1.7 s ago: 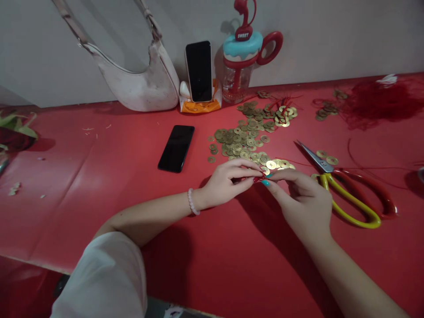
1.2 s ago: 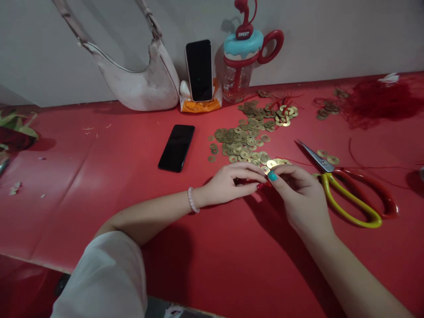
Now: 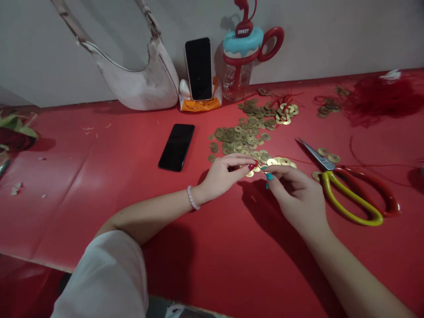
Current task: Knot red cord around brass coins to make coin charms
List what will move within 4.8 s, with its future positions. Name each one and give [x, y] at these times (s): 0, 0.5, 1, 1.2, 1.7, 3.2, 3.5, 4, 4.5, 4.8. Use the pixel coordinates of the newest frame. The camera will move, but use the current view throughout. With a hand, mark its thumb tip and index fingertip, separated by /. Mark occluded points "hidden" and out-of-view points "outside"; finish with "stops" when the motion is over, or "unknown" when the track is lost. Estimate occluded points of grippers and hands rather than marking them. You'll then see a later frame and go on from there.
brass coin charm on red cord: [257, 169] [258, 171] [255, 172] [256, 173] [259, 179] [246, 168] [252, 172] stops
left hand: [252, 168]/[259, 164] [255, 171]/[265, 171] [259, 177]/[267, 176] [258, 177]/[267, 175] [261, 184]/[268, 185] [247, 166]/[253, 163] [249, 173]/[257, 171] [253, 176]/[260, 174] stops

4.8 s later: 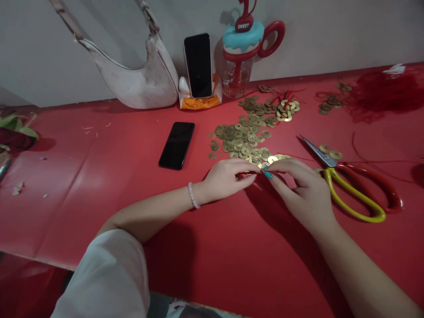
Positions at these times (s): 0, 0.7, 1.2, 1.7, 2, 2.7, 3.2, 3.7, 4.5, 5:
left hand: [254, 175]/[263, 174] [260, 172]/[266, 171] [260, 172]/[265, 170] [263, 177]/[268, 174] [261, 176]/[268, 173] [261, 176]/[269, 174] [262, 178]/[269, 176] [262, 180]/[268, 179] [261, 179]/[270, 180] [259, 176]/[268, 176]
right hand: [268, 173]/[264, 172] [265, 181]/[258, 179] [265, 180]/[259, 180] [265, 179]/[263, 175] [266, 177]/[263, 169] [272, 176]/[267, 174] [270, 176]/[272, 175] [268, 175]/[269, 173] [267, 172]/[266, 153] [266, 172]/[265, 158]

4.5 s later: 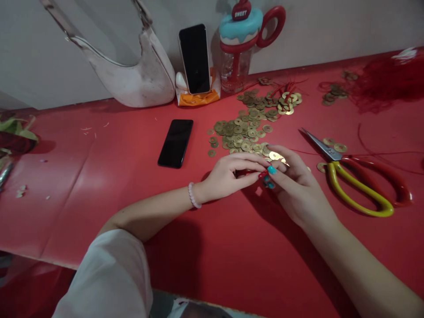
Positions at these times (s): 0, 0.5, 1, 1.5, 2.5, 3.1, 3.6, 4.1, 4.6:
brass coin charm on red cord: [263, 171] [262, 168] [258, 165] [254, 167] [263, 177] [259, 174] [259, 168] [245, 165] [250, 164]
left hand: [262, 175]/[272, 176] [260, 172]/[270, 172] [256, 166]/[265, 166] [259, 170]/[268, 169] [267, 185]/[271, 182] [256, 174]/[260, 172] [254, 167]/[255, 164] [248, 154]/[241, 151] [253, 147]/[246, 142]
right hand: [268, 168]/[267, 148] [267, 168]/[266, 154] [268, 169]/[266, 160] [266, 169]/[266, 165] [272, 165]/[270, 166] [273, 179]/[267, 178] [264, 176]/[264, 165] [260, 175]/[244, 169] [259, 171]/[248, 165]

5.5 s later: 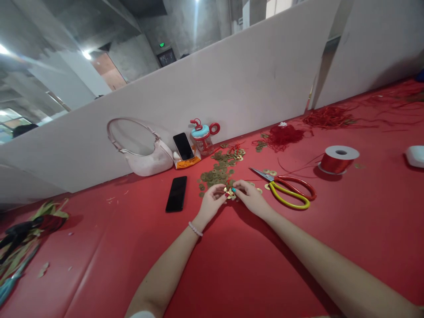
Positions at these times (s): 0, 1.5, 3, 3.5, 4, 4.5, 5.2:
brass coin charm on red cord: [230, 192] [230, 192] [234, 150] hidden hidden hidden hidden
long red cord: [291, 171] [291, 171] [291, 171] [291, 171] [291, 171] [291, 171] [278, 168]
left hand: [229, 194]/[225, 188] [229, 198]/[228, 190] [231, 151]/[235, 147] [238, 161]/[241, 160] [243, 174]/[242, 175] [246, 159]/[245, 162] [258, 145]/[259, 145]
right hand: [233, 191]/[232, 189] [234, 190]/[235, 188] [239, 187]/[234, 186] [240, 186]/[235, 185] [243, 185]/[237, 184] [242, 188]/[235, 187] [241, 189]/[235, 189]

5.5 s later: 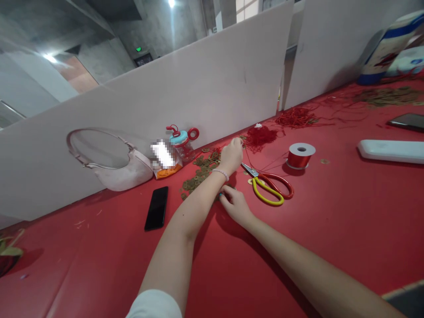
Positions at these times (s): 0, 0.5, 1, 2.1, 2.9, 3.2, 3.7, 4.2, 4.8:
red and yellow scissors: [264, 184] [264, 183] [267, 186] [263, 186] [259, 182] [258, 189] stops
long red cord: [255, 169] [253, 166] [247, 165] [238, 168] [234, 160] [237, 156] [234, 176] [233, 176] [196, 164]
spool of red cord: [300, 155] [300, 155] [300, 155] [300, 155] [300, 155] [300, 155] [300, 155] [293, 157] [283, 153]
left hand: [241, 145]/[242, 144] [237, 152]/[239, 152] [235, 152]/[237, 152] [226, 158]/[228, 159] [222, 154]/[224, 156] [220, 141]/[224, 136] [214, 144]/[219, 139] [209, 144]/[214, 142] [119, 161]/[117, 164]
right hand: [222, 196]/[218, 199] [247, 181]/[249, 174] [250, 178]/[249, 174] [253, 179]/[245, 173] [249, 179]/[241, 173] [245, 185]/[240, 184] [259, 167]/[256, 166] [294, 143]/[302, 146] [283, 143]/[286, 148]

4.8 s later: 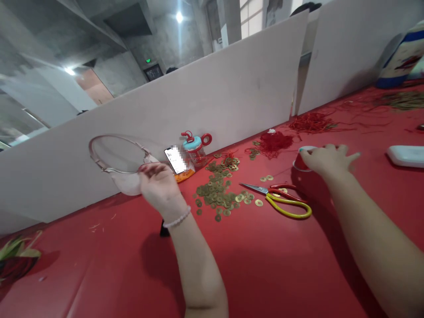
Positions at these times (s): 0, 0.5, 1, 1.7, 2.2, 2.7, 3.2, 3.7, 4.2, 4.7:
long red cord: [222, 170] [166, 179] [267, 181] [270, 179] [239, 173] [241, 174] [249, 168] [226, 165] [191, 183] [199, 166]
spool of red cord: [305, 159] [309, 160] [308, 160] [308, 159] [307, 162] [314, 161] stops
left hand: [143, 167]/[142, 170] [84, 199]/[100, 194] [240, 157]/[242, 156] [257, 174]/[260, 177] [192, 154]/[190, 160] [214, 157]/[220, 152] [248, 162]/[256, 153] [197, 152]/[202, 143] [140, 163]/[134, 159] [153, 157]/[155, 154]
right hand: [302, 149]/[305, 154] [300, 153]/[308, 156] [302, 151]/[307, 155] [301, 150]/[307, 154] [303, 148]/[311, 154] [300, 145]/[301, 147] [254, 175]/[250, 180] [255, 175]/[253, 176] [244, 204]/[240, 210] [242, 178]/[239, 180]

